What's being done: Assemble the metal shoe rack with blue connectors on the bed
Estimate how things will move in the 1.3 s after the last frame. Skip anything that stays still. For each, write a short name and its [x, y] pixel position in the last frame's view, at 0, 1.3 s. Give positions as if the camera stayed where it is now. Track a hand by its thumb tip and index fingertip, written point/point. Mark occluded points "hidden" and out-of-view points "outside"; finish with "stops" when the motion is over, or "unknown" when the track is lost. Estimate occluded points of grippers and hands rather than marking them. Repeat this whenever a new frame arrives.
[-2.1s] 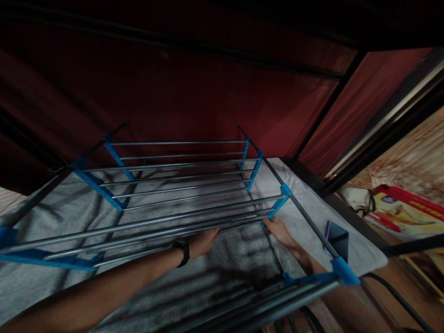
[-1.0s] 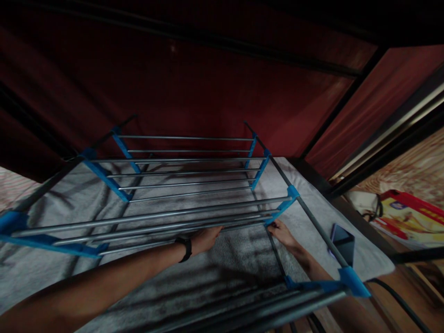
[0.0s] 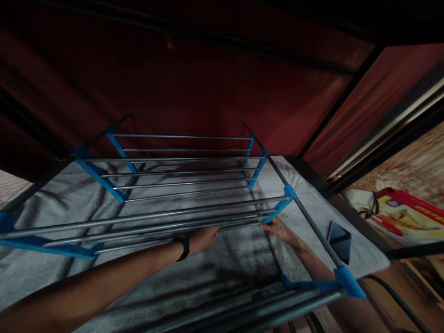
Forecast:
left hand: [217, 237]/[227, 228] [73, 281]/[82, 258]

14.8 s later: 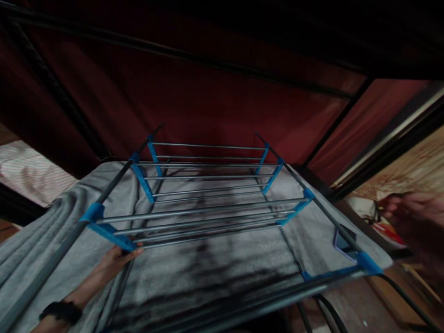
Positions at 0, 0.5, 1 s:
right hand: [394, 205]/[392, 206] [224, 255]/[206, 243] [190, 245]/[187, 246]

